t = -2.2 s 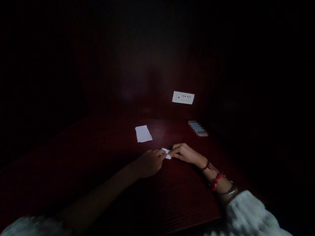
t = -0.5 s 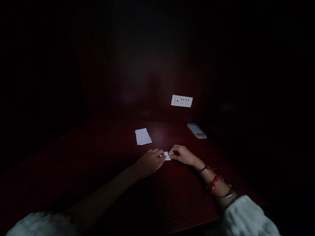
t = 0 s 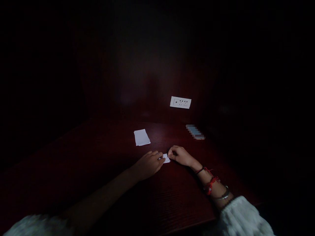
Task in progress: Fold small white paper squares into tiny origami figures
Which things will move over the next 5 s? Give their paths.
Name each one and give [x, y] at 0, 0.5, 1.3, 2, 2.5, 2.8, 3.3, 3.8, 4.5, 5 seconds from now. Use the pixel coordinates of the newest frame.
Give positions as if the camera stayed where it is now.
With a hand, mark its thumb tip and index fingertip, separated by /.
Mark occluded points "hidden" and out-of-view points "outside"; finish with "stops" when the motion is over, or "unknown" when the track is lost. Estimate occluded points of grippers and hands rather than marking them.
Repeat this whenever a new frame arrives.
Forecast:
left hand: [164, 163]/[166, 162] [160, 157]/[162, 154] [162, 165]/[166, 165] [161, 164]/[167, 164] [159, 163]/[168, 163] [158, 164]/[167, 164] [158, 164]/[166, 162] [159, 165]/[167, 163] [156, 167]/[168, 162] [156, 167]/[169, 163]
right hand: [170, 156]/[169, 157] [168, 160]/[167, 155] [172, 165]/[166, 163] [173, 165]/[166, 162] [175, 164]/[169, 163] [176, 164]/[170, 163] [173, 162]/[169, 159] [172, 160]/[171, 161] [173, 164]/[170, 166] [173, 164]/[170, 166]

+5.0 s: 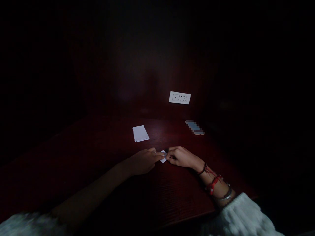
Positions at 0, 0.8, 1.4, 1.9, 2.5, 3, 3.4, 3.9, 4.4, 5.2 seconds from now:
right hand: [170, 160]/[167, 161] [172, 160]/[166, 161] [174, 158]/[168, 159] [174, 158]/[168, 159] [171, 159]/[167, 158] [170, 153]/[169, 155] stops

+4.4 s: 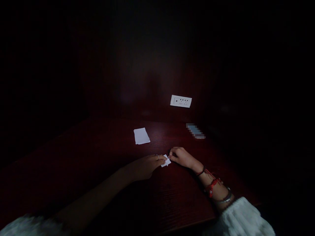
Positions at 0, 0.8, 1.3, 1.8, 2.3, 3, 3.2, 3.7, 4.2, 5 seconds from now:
left hand: [153, 167]/[169, 163] [155, 169]/[169, 163] [156, 167]/[169, 163] [156, 167]/[169, 165] [156, 163]/[168, 162] stops
right hand: [170, 157]/[170, 158] [170, 157]/[170, 158] [174, 160]/[168, 162] [175, 162]/[166, 163] [176, 162]/[166, 163] [177, 161]/[168, 163] [179, 159]/[173, 161] [177, 161]/[167, 163] [176, 158]/[167, 159] [176, 160]/[167, 162]

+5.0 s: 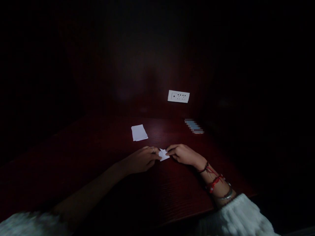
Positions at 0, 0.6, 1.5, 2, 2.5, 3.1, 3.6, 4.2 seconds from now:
right hand: [174, 155]/[165, 157] [175, 149]/[169, 148] [168, 158]/[164, 158] [169, 157]/[166, 158] [168, 157]/[165, 157] [169, 154]/[166, 156] stops

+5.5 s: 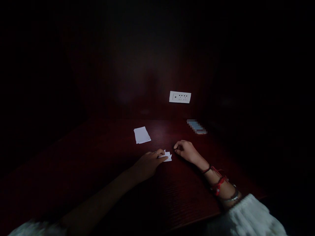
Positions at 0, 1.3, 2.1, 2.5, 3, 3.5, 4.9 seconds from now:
right hand: [177, 151]/[175, 150] [179, 158]/[171, 160] [179, 154]/[171, 155] [174, 155]/[170, 153] [171, 156]/[171, 156] [172, 156]/[170, 157] [172, 161]/[171, 162]

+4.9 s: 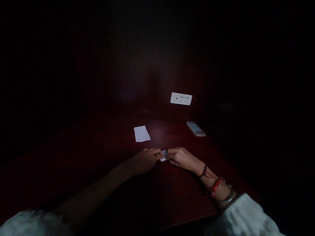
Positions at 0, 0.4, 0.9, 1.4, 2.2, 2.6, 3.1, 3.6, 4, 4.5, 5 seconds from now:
left hand: [154, 161]/[166, 157] [154, 161]/[166, 157] [154, 161]/[167, 158] [153, 162]/[167, 158] [153, 162]/[167, 157] [152, 162]/[167, 156] [154, 162]/[166, 156] [154, 163]/[166, 157] [155, 159]/[164, 154] [161, 162]/[162, 158] [159, 162]/[163, 160]
right hand: [170, 160]/[169, 161] [172, 160]/[166, 159] [172, 160]/[168, 161] [173, 160]/[166, 161] [174, 159]/[168, 160] [173, 160]/[166, 160] [174, 161]/[168, 162] [174, 159]/[167, 157] [172, 160]/[166, 151] [171, 161]/[165, 159] [170, 163]/[164, 162]

